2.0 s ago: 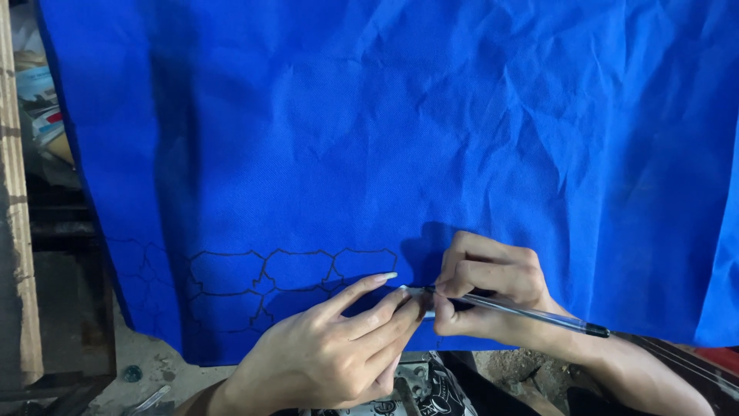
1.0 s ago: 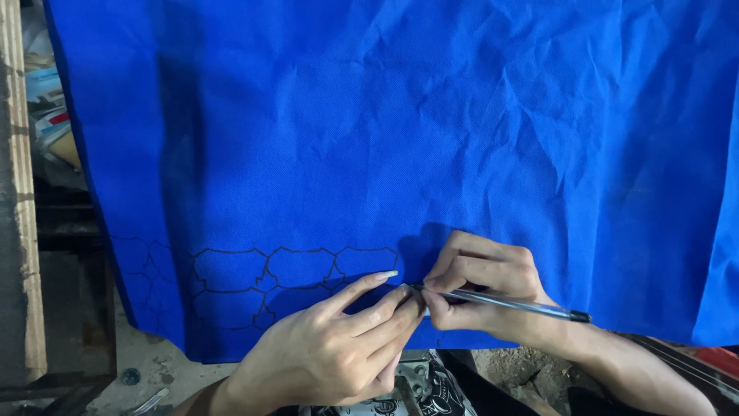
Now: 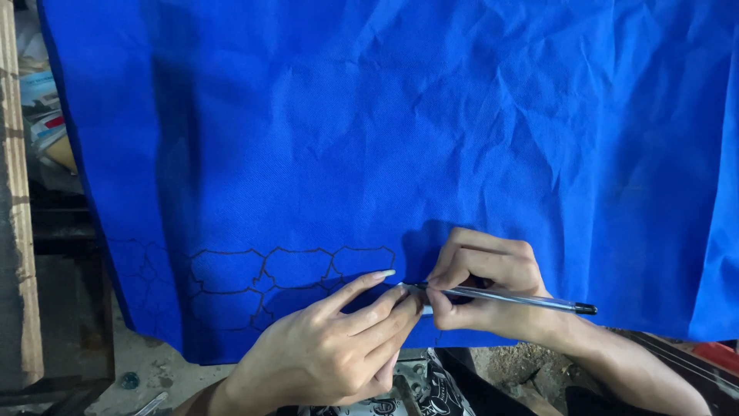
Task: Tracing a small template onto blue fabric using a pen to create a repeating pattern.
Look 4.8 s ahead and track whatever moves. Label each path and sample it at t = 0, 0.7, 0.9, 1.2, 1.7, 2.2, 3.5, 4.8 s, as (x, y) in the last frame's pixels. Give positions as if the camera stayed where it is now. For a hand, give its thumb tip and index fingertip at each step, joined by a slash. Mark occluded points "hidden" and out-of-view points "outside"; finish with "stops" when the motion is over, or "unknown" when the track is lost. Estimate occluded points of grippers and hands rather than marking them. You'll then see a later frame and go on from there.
clear ballpoint pen with black ends: (502, 297) (504, 297) (523, 298) (514, 282) (489, 276) (488, 276) (484, 272) (480, 286)
small white template: (420, 298) (423, 298) (424, 300) (424, 300) (421, 305) (418, 303) (408, 301) (404, 301)
left hand: (397, 348)/(417, 309) (398, 349)/(419, 309) (396, 347)/(420, 310) (393, 350)/(420, 308) (390, 350)/(410, 315) (394, 363)/(408, 319) (389, 366)/(401, 314) (388, 369)/(402, 313)
right hand: (421, 290)/(447, 294) (423, 291)/(448, 296) (432, 281)/(464, 294) (469, 264)/(437, 252) (431, 299)/(431, 284) (429, 299)/(432, 285) (414, 287)/(427, 277) (404, 289)/(425, 293)

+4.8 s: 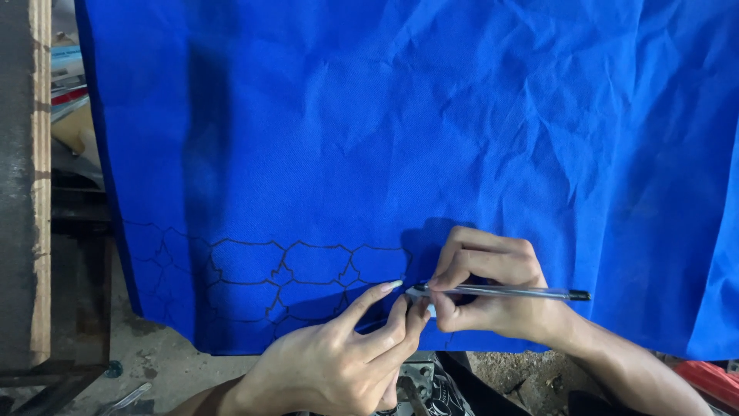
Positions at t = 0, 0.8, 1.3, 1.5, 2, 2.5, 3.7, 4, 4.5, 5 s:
clear ballpoint pen with black ends: (501, 291) (510, 287) (509, 293) (503, 295) (500, 297) (504, 297) (512, 296) (548, 278) (536, 329) (511, 353)
small white template: (423, 302) (428, 301) (425, 301) (422, 300) (421, 301) (423, 301) (428, 302) (436, 307) (441, 317) (434, 324)
left hand: (405, 368)/(419, 314) (400, 372)/(421, 315) (400, 370)/(421, 314) (398, 368)/(418, 316) (399, 372)/(423, 313) (399, 369)/(425, 313) (403, 370)/(425, 314) (399, 374)/(426, 318) (391, 358)/(428, 330) (378, 336)/(407, 327)
right hand: (424, 289)/(445, 294) (433, 281)/(453, 287) (429, 285)/(452, 294) (425, 291)/(447, 294) (424, 291)/(443, 296) (426, 290)/(445, 297) (431, 288)/(456, 296) (466, 263)/(480, 271) (495, 308)/(460, 282) (437, 352)/(454, 348)

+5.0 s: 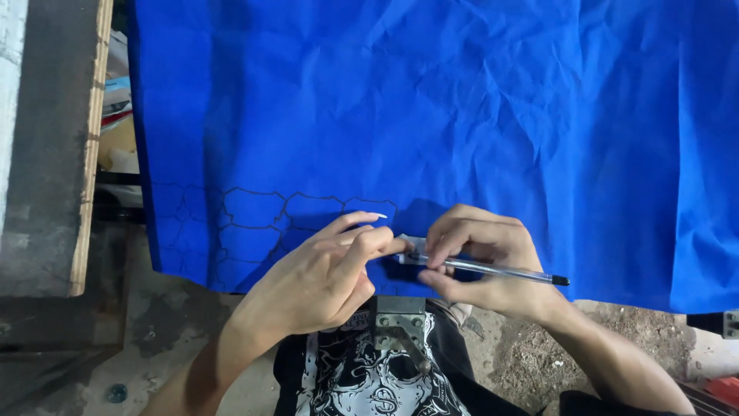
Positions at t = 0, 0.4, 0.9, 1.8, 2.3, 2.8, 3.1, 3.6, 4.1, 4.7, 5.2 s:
clear ballpoint pen with black ends: (483, 268) (493, 260) (536, 229) (501, 244) (502, 243) (501, 242) (500, 243) (500, 243) (521, 253) (481, 273) (473, 271)
left hand: (367, 264)/(390, 249) (367, 268)/(396, 238) (359, 261)/(401, 243) (358, 266)/(407, 241) (358, 264)/(408, 239) (343, 247)/(383, 229) (362, 261)/(411, 239) (371, 266)/(413, 241) (368, 261)/(401, 233) (366, 257)/(395, 228) (365, 258)/(396, 226)
right hand: (420, 276)/(433, 267) (435, 251)/(432, 252) (480, 210)/(471, 209) (438, 246)/(445, 228) (439, 246)/(445, 230) (437, 246)/(445, 230) (438, 246)/(446, 230) (437, 245)/(445, 231) (477, 235)/(458, 200) (411, 263)/(421, 268) (407, 257)/(420, 261)

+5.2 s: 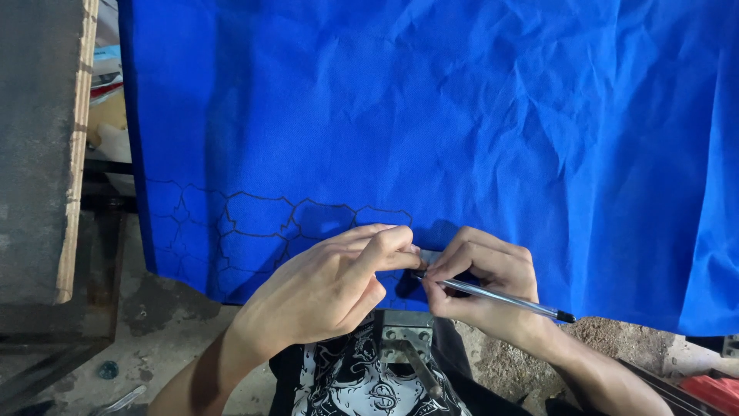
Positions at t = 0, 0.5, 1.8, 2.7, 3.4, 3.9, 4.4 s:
left hand: (378, 276)/(414, 244) (374, 265)/(409, 244) (394, 264)/(411, 273) (392, 255)/(412, 256) (369, 239)/(414, 250) (381, 237)/(414, 251) (374, 237)/(414, 251)

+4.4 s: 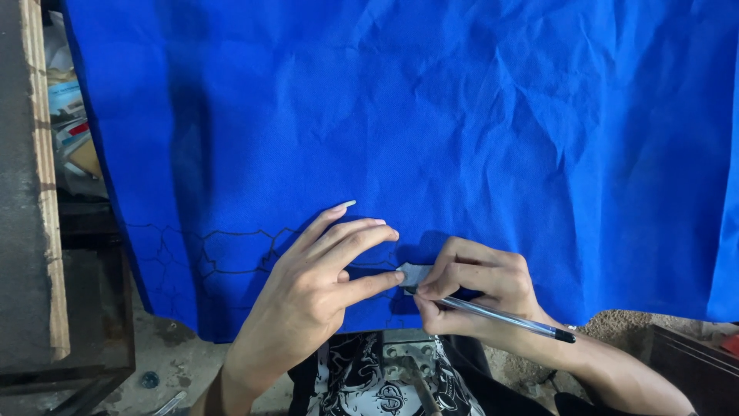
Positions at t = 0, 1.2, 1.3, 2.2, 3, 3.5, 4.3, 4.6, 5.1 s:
clear ballpoint pen with black ends: (490, 314) (491, 313) (490, 314) (491, 318) (490, 317) (567, 322) (510, 288) (502, 277) (503, 278)
small white template: (413, 275) (413, 277) (412, 277) (412, 279) (412, 278) (424, 281) (421, 272) (423, 260) (428, 250)
left hand: (358, 262)/(400, 274) (355, 260)/(402, 273) (361, 264)/(400, 276) (356, 265)/(398, 276) (351, 264)/(399, 276) (346, 266)/(398, 276) (354, 267)/(401, 262) (342, 264)/(404, 256) (349, 260)/(408, 243)
right hand: (411, 294)/(427, 302) (412, 295)/(432, 301) (411, 295)/(432, 302) (414, 301)/(431, 309) (413, 298)/(431, 305) (545, 286)/(487, 270) (446, 280)/(450, 255) (447, 266)/(443, 238) (455, 259)/(453, 235)

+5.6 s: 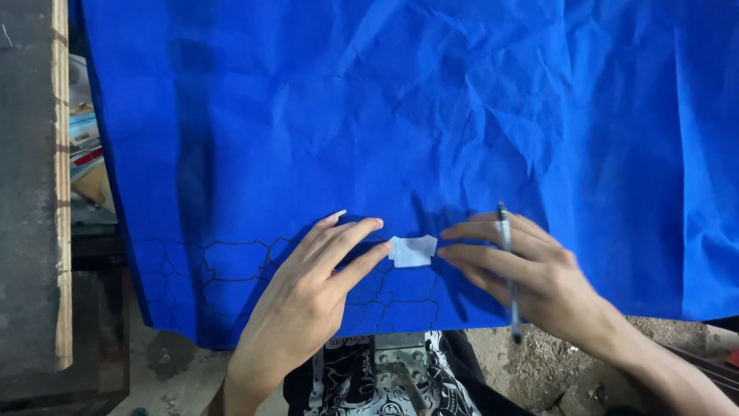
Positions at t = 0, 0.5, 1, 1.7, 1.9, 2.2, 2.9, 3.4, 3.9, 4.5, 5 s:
clear ballpoint pen with black ends: (509, 273) (484, 264) (484, 264) (486, 260) stops
left hand: (338, 259)/(388, 243) (333, 258)/(386, 242) (361, 269)/(398, 260) (356, 267)/(398, 255) (365, 269)/(400, 256) (358, 266)/(399, 255) (348, 258)/(377, 250) (347, 258)/(377, 255) (354, 263)/(387, 253) (363, 270)/(400, 254) (368, 270)/(397, 256)
right hand: (458, 272)/(446, 254) (431, 261)/(429, 248) (426, 260)/(425, 235) (427, 258)/(429, 234) (426, 259)/(429, 234) (435, 245)/(435, 231) (428, 255)/(432, 232) stops

